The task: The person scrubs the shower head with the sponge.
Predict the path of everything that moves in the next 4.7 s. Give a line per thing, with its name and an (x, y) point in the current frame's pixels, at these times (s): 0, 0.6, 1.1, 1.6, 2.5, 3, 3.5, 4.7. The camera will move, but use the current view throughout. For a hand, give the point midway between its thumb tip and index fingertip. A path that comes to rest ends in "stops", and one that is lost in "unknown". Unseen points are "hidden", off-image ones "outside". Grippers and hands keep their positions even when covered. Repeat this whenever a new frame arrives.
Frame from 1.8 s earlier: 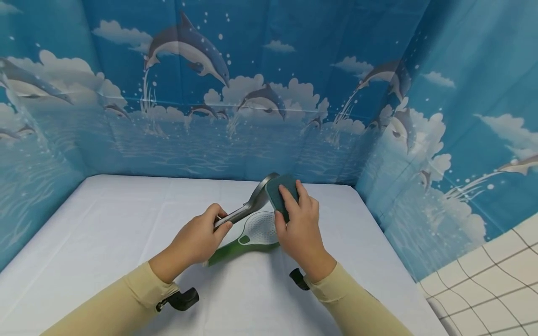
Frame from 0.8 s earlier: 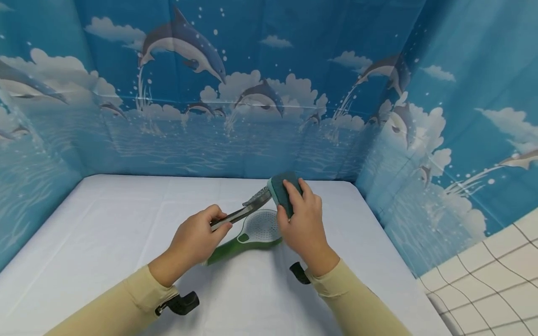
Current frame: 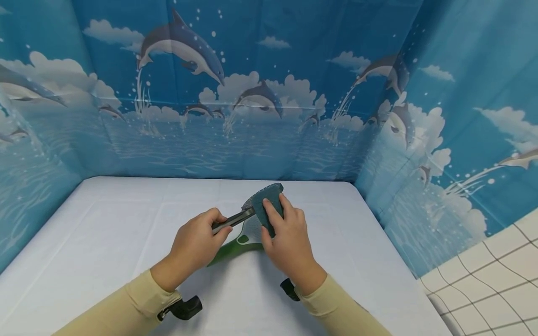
silver shower head: (249, 208) (250, 205) (250, 205) (249, 207) (251, 212) (262, 208) (254, 214) (252, 220)
teal sponge: (268, 204) (253, 213) (256, 211) (262, 211) (265, 211) (249, 218) hidden (258, 208)
right hand: (272, 213) (262, 221) (267, 216) (272, 215) (271, 218) (264, 219) unknown

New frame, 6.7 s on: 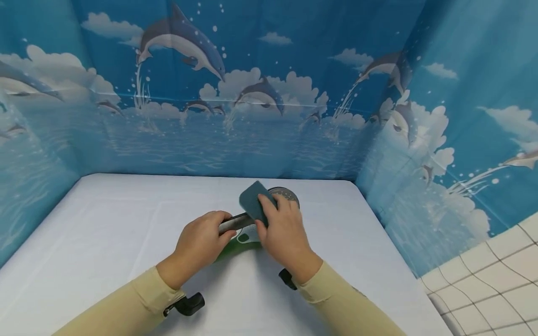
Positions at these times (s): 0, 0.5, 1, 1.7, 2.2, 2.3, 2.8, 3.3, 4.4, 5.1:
silver shower head: (250, 217) (248, 219) (258, 214) (249, 218) (257, 215) (257, 215) (252, 214) (256, 211) (257, 208) (252, 212)
teal sponge: (256, 202) (254, 203) (254, 205) (255, 206) (287, 192) (286, 191) (258, 199) (273, 194) (294, 185) (260, 199)

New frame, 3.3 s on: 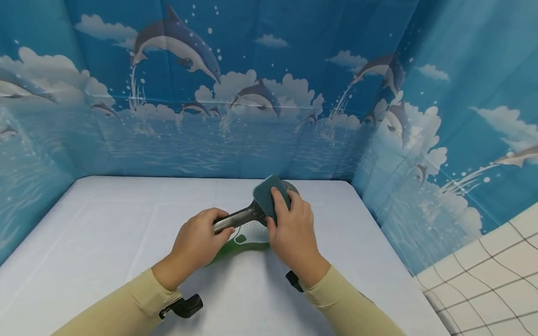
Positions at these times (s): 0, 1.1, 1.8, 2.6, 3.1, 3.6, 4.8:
teal sponge: (270, 195) (290, 186) (256, 200) (267, 191) (251, 200) hidden (280, 197)
right hand: (284, 200) (295, 191) (268, 203) (275, 196) (263, 203) unknown

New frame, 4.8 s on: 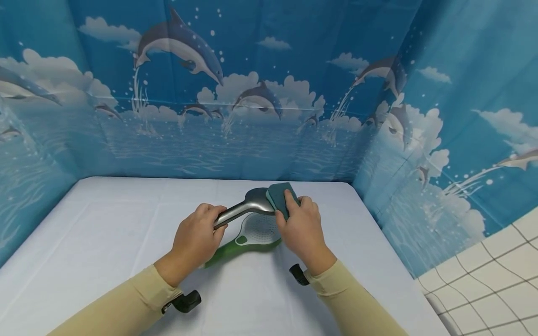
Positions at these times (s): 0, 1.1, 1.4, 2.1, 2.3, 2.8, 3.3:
silver shower head: (252, 204) (251, 207) (245, 212) (251, 211) (248, 212) (245, 216) (246, 218)
teal sponge: (282, 198) (287, 199) (257, 204) (275, 201) (264, 204) (256, 207) (256, 207)
right hand: (290, 201) (289, 202) (272, 205) (281, 205) (275, 207) (269, 209) (270, 209)

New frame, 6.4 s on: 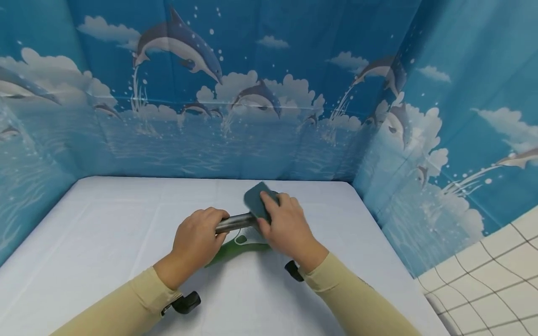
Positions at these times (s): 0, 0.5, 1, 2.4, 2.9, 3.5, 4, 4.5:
silver shower head: (250, 218) (250, 222) (243, 215) (247, 211) (251, 208) (254, 209) (252, 203) (249, 206)
teal sponge: (261, 200) (258, 204) hidden (260, 200) (273, 193) (277, 191) (274, 190) (289, 189)

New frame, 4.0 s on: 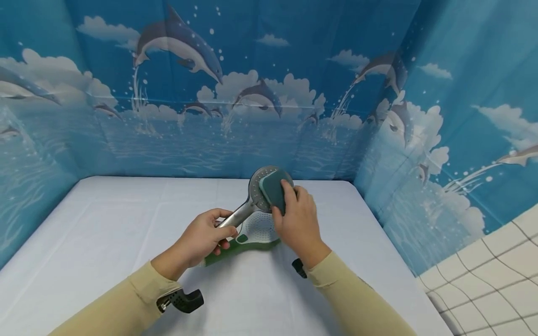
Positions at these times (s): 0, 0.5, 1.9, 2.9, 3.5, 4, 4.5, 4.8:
teal sponge: (275, 189) (290, 188) (287, 201) (281, 206) (243, 224) (262, 211) (267, 207) (274, 196)
left hand: (245, 223) (240, 228) (242, 234) (243, 235) (245, 234) (239, 228) (236, 229) (237, 232)
right hand: (282, 196) (295, 193) (294, 205) (288, 210) (256, 229) (274, 218) (283, 209) (286, 200)

